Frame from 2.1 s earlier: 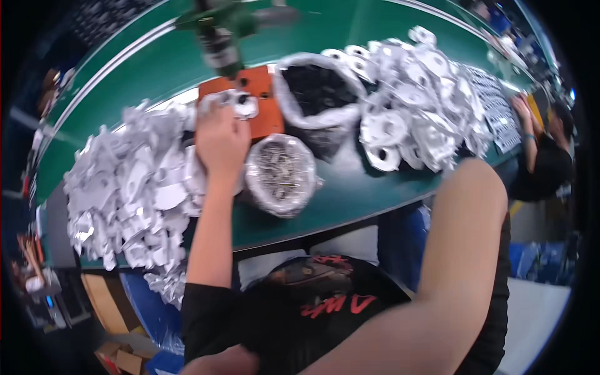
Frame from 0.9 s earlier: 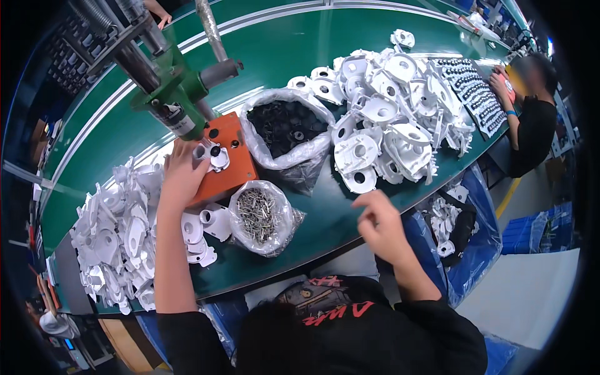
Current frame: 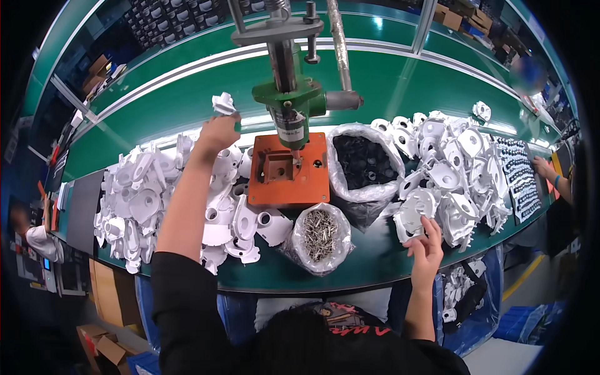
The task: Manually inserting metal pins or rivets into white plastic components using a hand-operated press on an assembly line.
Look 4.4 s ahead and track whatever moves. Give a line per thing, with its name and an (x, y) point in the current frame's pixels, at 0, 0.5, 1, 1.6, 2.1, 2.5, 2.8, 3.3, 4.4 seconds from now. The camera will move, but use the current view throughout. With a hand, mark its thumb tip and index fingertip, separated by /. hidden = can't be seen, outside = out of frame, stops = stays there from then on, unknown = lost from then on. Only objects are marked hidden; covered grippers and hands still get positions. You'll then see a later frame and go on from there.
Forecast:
white plastic base plate: (415, 214) (406, 240) (398, 260) (329, 263) (323, 267) (324, 241) (292, 181) (294, 164) (276, 164)
white plastic cover with tube: hidden (227, 157) (218, 151) (308, 260) (315, 261) (321, 229) (286, 176) (287, 159) (282, 160)
small black round cap: hidden hidden hidden hidden hidden hidden hidden (378, 163) (297, 161)
left hand: (231, 133)/(231, 119) (211, 161)/(212, 154) (201, 135)/(201, 133) (303, 258)/(316, 255) (304, 249)/(302, 240) (307, 259)/(300, 244) (277, 201)/(274, 189) (286, 177)/(282, 171) (291, 184)/(288, 171)
right hand: (416, 240)/(422, 217) (417, 236)/(432, 226) (406, 242)/(409, 223) (333, 255)/(321, 227) (335, 263)/(323, 243) (335, 250)/(332, 231) (377, 178)/(380, 167) (377, 167)/(374, 160) (307, 174)/(299, 166)

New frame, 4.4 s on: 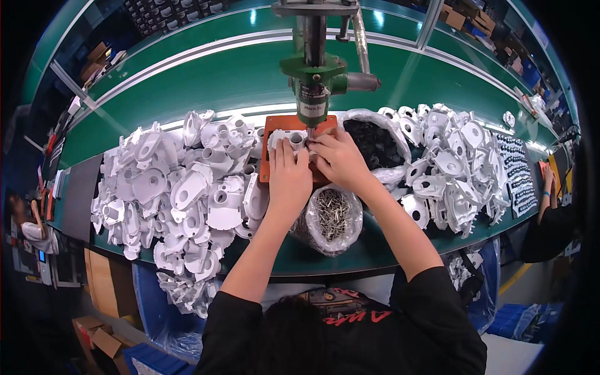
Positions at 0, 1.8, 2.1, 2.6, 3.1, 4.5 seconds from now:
small metal pin: hidden (323, 144) (312, 134) stops
right hand: (319, 155)/(312, 146) (332, 147)/(332, 144) (317, 139)/(318, 136) (319, 137)/(320, 137) (315, 141)/(317, 138) outside

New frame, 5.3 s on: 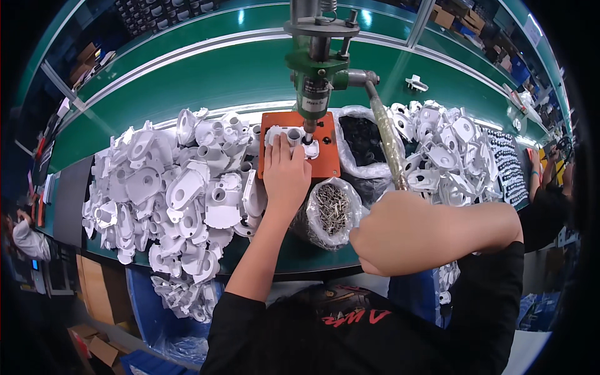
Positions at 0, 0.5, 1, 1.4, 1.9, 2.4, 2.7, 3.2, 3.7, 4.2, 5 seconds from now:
metal press lever with red knob: (387, 136) (379, 124) (360, 34) stops
white plastic base plate: (294, 142) (287, 147) (311, 139) (316, 145) (299, 115) (268, 76) stops
white plastic cover with tube: (292, 137) (285, 142) (308, 134) (307, 136) (293, 110) (269, 80) stops
white plastic base plate: (411, 205) (411, 205) (411, 205) (408, 203) (395, 222) (395, 224) (400, 226) (389, 227) (353, 241) (352, 234) (351, 236)
white plastic cover with tube: (253, 194) (253, 194) (253, 194) (253, 194) (253, 194) (253, 194) (250, 193) (245, 185) (340, 222) (344, 229) (343, 227)
left hand: (300, 159)/(296, 148) (294, 160)/(290, 152) (298, 154)/(287, 137) (295, 143)/(285, 126) (266, 127)/(250, 122) (255, 165)/(231, 155) (245, 183)/(233, 178) (236, 181)/(224, 171) (324, 240)/(316, 225) (337, 252)/(334, 242) (336, 255)/(337, 238)
right hand: (365, 259)/(384, 242) (353, 274)/(354, 240) (385, 31)/(367, 30) (392, 237)/(403, 209) (386, 240)/(391, 228) (390, 237)/(396, 228) (396, 237)/(407, 219) (390, 237)/(398, 216) (374, 237)/(361, 197) (360, 238)/(354, 197) (353, 248)/(354, 200)

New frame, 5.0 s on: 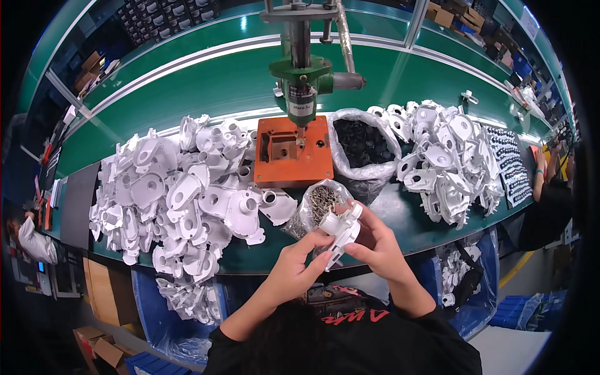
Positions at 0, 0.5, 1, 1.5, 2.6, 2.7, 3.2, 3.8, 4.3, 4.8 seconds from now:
white plastic base plate: (344, 236) (347, 238) (341, 240) (299, 167) (286, 146) (288, 145) (290, 147) (288, 146) (283, 145) (288, 146)
white plastic cover with tube: (334, 227) (335, 231) (332, 231) (290, 162) (283, 138) (285, 138) stops
small black round cap: hidden hidden hidden hidden hidden hidden (366, 154) (304, 142) stops
left hand: (329, 254)/(330, 238) (331, 257)/(332, 244) (337, 261)/(330, 242) (283, 185)/(277, 175) (278, 162)/(275, 152) (277, 159)/(275, 150) (293, 163)/(286, 157) (299, 162)/(291, 155) stops
right hand: (345, 248)/(347, 201) (350, 246)/(349, 201) (337, 251)/(342, 210) (364, 159)/(366, 147) (364, 155)/(367, 152) (364, 153)/(367, 147) (364, 157)/(364, 148) (308, 146)/(307, 139) (307, 156)/(303, 145) (326, 208)/(324, 200)

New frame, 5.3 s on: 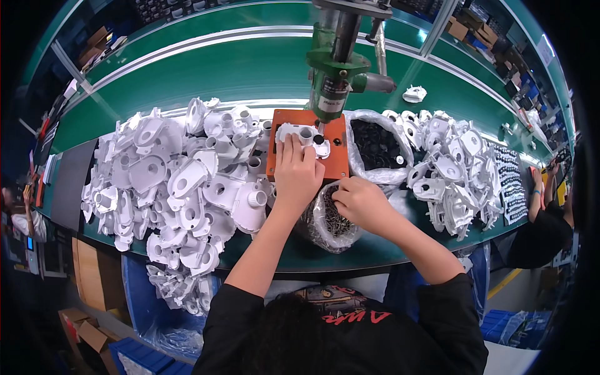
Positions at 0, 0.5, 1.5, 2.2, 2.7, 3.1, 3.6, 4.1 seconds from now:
small metal pin: hidden hidden hidden hidden hidden (332, 197) (336, 153) (327, 132)
right hand: (339, 203)/(338, 198) (334, 203)/(338, 199) (335, 200)/(337, 195) (335, 203)/(337, 198) (335, 202)/(337, 198) (336, 201)/(338, 197) (343, 150)/(345, 148) (327, 134)/(333, 135)

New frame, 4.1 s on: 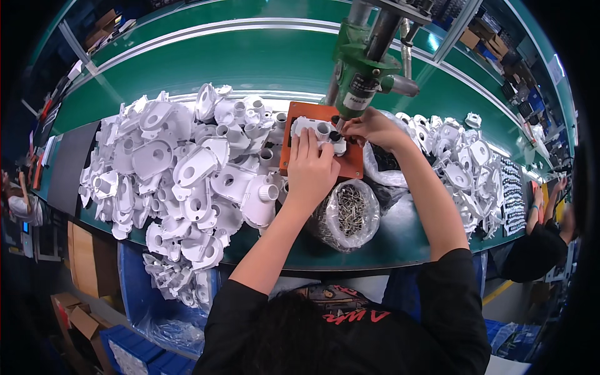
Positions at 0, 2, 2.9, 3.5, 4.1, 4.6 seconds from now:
metal press lever with red knob: (407, 54) (402, 50) (430, 144) (416, 80) (403, 43) (403, 43)
white plastic base plate: (320, 136) (305, 137) (329, 134) (324, 138) (342, 141) (294, 89)
white plastic cover with tube: (321, 130) (308, 132) (329, 129) (324, 131) (333, 131) (287, 90)
left hand: (328, 156)/(321, 147) (323, 159)/(313, 149) (324, 155)/(319, 146) (326, 155)/(320, 146) (313, 139)/(310, 115) (281, 79)/(271, 77)
right hand: (343, 131)/(348, 133) outside (395, 287)/(404, 258) (462, 217)/(425, 182) (416, 78)/(409, 72) (421, 144)/(414, 124)

